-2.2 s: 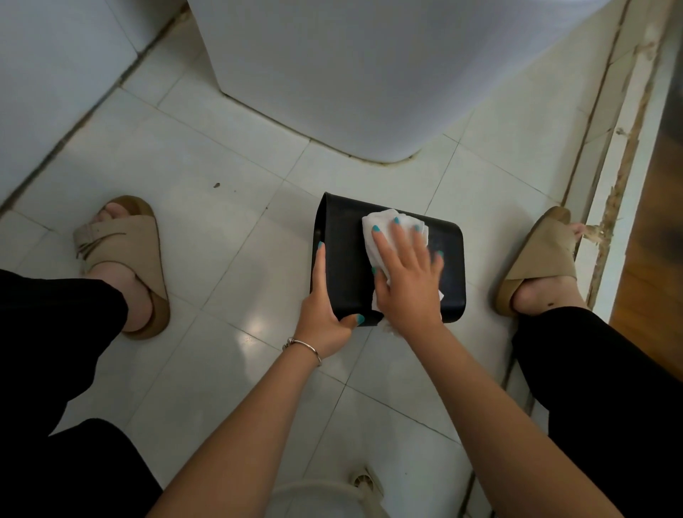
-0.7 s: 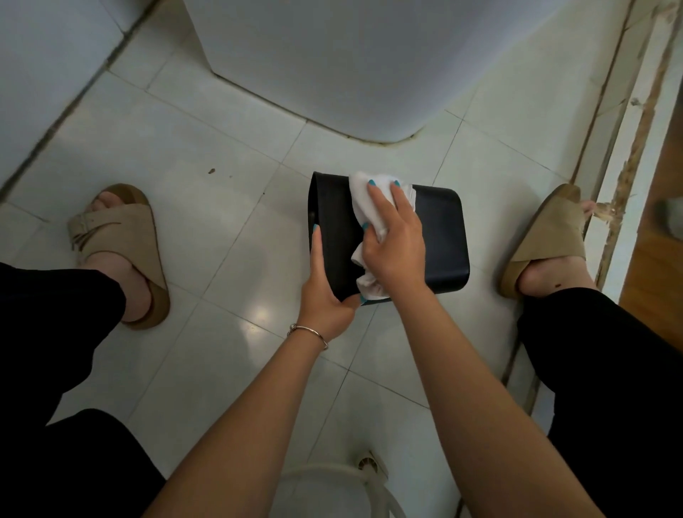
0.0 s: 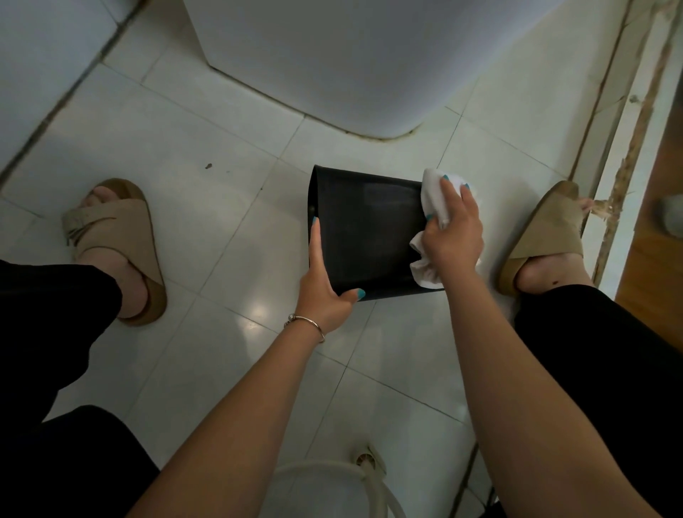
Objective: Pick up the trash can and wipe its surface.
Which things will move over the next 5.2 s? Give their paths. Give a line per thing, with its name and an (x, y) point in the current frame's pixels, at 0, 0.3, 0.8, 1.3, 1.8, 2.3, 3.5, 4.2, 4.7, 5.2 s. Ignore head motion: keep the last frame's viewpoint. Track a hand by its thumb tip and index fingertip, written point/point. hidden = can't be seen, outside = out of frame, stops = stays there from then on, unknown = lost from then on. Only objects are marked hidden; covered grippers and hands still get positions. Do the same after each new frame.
black plastic trash can: (384, 234) (386, 233) (385, 231) (384, 232) (383, 235) (386, 236) (388, 232) (366, 193) (318, 164) (330, 131)
white towel: (441, 226) (381, 214) (356, 206) (445, 209) (351, 196) (365, 219) (396, 238) (425, 246) (409, 250) (395, 238)
left hand: (361, 290)/(320, 219) (354, 294)/(315, 223) (354, 291)/(316, 221) (360, 291)/(320, 220) (357, 295)/(317, 221) (358, 290)/(318, 226) (361, 284)/(325, 227) (356, 200)/(363, 176) (311, 186)/(348, 151) (291, 169)/(342, 150)
right hand: (437, 217)/(447, 177) (367, 212)/(367, 163) (354, 199)/(344, 155) (446, 193)/(454, 157) (342, 188)/(333, 142) (358, 230)/(343, 188) (387, 262)/(386, 214) (425, 246)/(470, 192) (414, 248)/(450, 144) (397, 234)/(392, 167)

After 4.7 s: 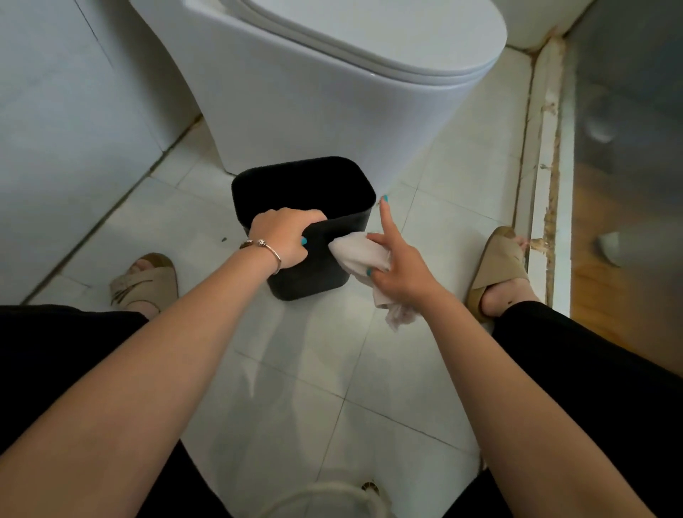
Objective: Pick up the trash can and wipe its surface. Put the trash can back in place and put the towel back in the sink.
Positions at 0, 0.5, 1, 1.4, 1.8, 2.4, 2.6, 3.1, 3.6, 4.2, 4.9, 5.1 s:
black plastic trash can: (305, 222) (313, 203) (312, 193) stops
white towel: (371, 269) (365, 267) (359, 256) (353, 257) (353, 259) (374, 255) (384, 242) (405, 191) (406, 154) (403, 96) (388, 17) outside
left hand: (300, 235)/(324, 211) (286, 227)/(321, 212) (288, 207)/(306, 195) (308, 197)/(305, 187) (305, 194)/(297, 169) (363, 194)/(363, 169) (374, 191)/(351, 173) (404, 137)/(395, 104) (428, 55)/(429, 15) (397, 61)/(359, 47) outside outside
right hand: (376, 269)/(384, 197) (365, 264)/(355, 219) (359, 253)/(351, 203) (352, 254)/(350, 201) (352, 257)/(348, 201) (373, 248)/(396, 158) (381, 237)/(419, 135) (395, 203)/(468, 61) (396, 99)/(449, 57) (450, 15)/(468, 2) outside outside

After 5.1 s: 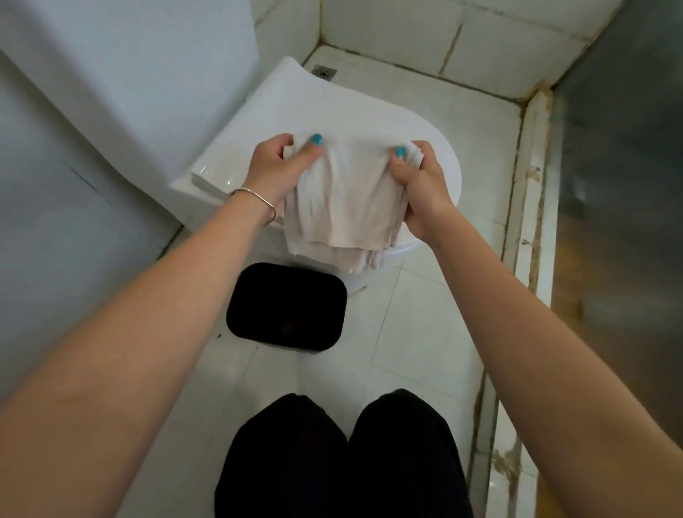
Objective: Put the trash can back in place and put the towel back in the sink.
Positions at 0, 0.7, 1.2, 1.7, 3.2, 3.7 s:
white towel: (346, 201) (299, 25) hidden hidden hidden hidden
left hand: (328, 139)/(310, 157) outside unknown
right hand: (389, 161)/(395, 154) outside unknown

